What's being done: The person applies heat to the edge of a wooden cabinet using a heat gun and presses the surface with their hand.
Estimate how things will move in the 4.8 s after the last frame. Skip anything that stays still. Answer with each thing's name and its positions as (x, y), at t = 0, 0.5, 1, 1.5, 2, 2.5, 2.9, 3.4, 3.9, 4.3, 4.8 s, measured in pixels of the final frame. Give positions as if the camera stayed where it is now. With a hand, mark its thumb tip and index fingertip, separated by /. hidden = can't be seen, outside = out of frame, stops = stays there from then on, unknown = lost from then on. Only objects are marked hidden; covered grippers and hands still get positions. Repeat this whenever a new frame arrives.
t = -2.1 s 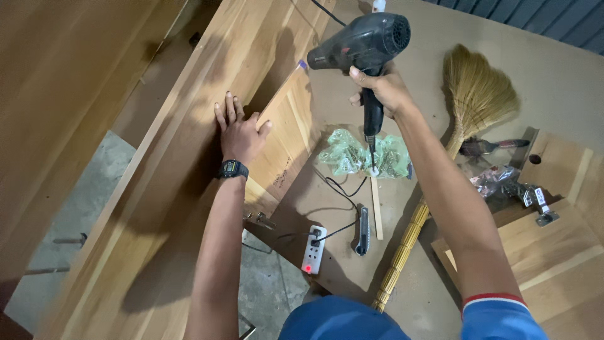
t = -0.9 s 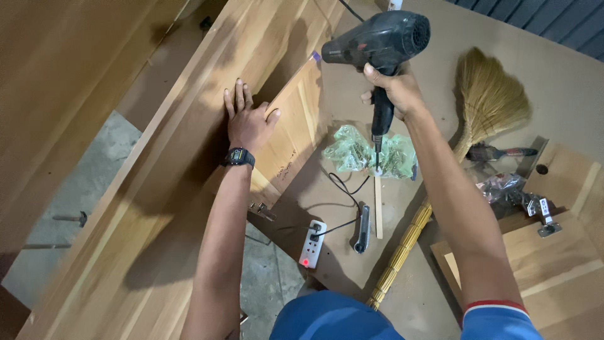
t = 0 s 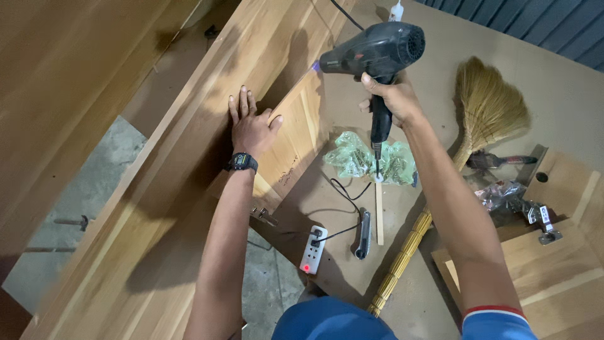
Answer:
right hand: (361, 77)/(376, 65) (360, 74)/(374, 76) (360, 76)/(379, 70) (353, 71)/(370, 78) (350, 77)/(363, 76) (351, 78)/(367, 75) (356, 74)/(373, 71) stops

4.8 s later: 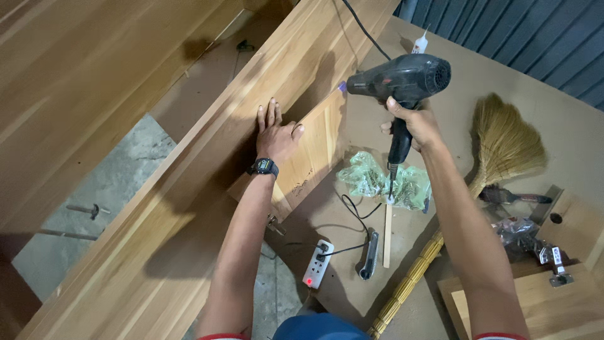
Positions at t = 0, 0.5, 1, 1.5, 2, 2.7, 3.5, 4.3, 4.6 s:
black hair dryer (heat gun): (403, 80) (403, 83) (406, 83) (405, 85) (412, 85) (406, 92) (389, 101) (358, 109) (359, 108)
small wooden cabinet door with hinges: (307, 151) (307, 153) (307, 153) (307, 153) (304, 158) (295, 162) (296, 160) (308, 140) (313, 139)
left hand: (304, 127)/(296, 124) (304, 127)/(295, 123) (304, 128)/(294, 123) (300, 126)/(294, 124) (292, 152)/(289, 141) (261, 176)/(273, 152) (274, 195)/(270, 187) (292, 172)/(263, 147) (295, 172)/(290, 156)
right hand: (384, 96)/(398, 97) (385, 100)/(396, 99) (389, 98)/(401, 98) (385, 94)/(391, 105) (392, 105)/(400, 108) (389, 109)/(391, 115) (371, 119)/(378, 127) (337, 126)/(352, 130) (341, 125)/(356, 127)

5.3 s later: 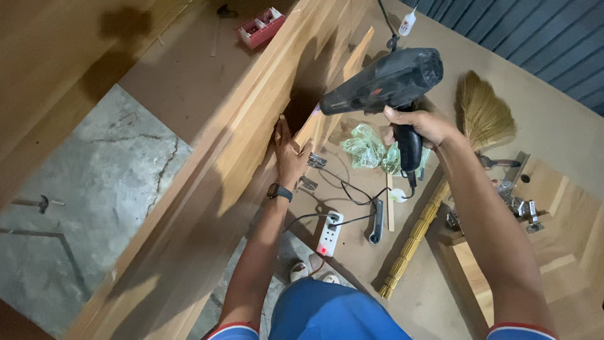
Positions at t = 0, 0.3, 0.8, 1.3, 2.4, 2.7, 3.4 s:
black hair dryer (heat gun): (389, 85) (382, 88) (376, 94) (374, 92) (389, 63) (393, 58) (397, 53)
left hand: (309, 144)/(302, 129) (309, 144)/(303, 129) (313, 144)/(305, 131) (312, 144)/(303, 133) (312, 143)/(280, 118) stops
right hand: (377, 113)/(379, 107) (372, 118)/(376, 108) (364, 127)/(367, 123) (360, 124)/(359, 109) (370, 91)/(374, 81) (376, 80)/(381, 77) (380, 78)/(388, 80)

